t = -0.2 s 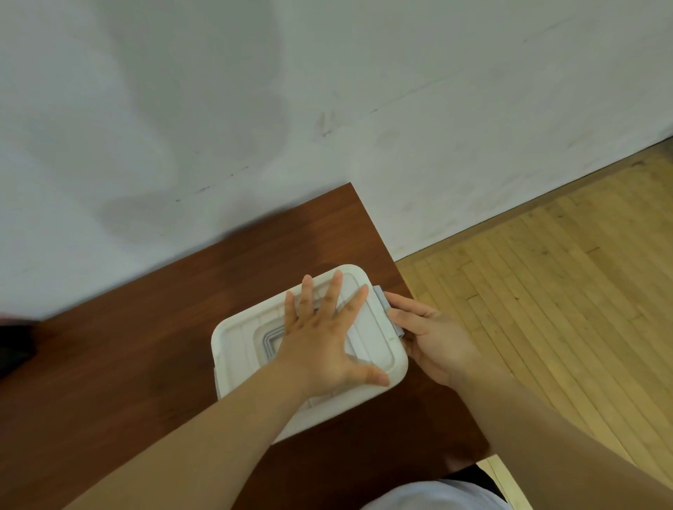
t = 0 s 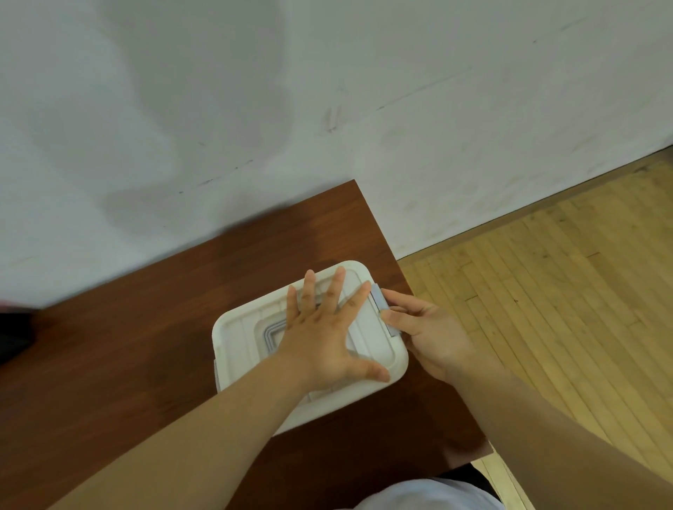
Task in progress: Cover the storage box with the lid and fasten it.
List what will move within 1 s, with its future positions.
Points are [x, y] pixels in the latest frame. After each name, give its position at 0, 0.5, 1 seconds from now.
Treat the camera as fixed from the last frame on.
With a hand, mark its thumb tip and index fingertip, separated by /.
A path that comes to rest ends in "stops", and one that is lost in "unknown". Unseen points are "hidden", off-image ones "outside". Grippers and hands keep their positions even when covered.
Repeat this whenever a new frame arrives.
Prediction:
grey storage box latch: [384, 308] [373, 314] [360, 320]
grey storage box latch: [217, 375] [206, 384] [196, 392]
left hand: [389, 371]/[367, 279] [269, 341]/[238, 301] [238, 388]/[207, 359]
right hand: [383, 314]/[378, 293] [312, 315]/[315, 281] [241, 389]/[240, 331]

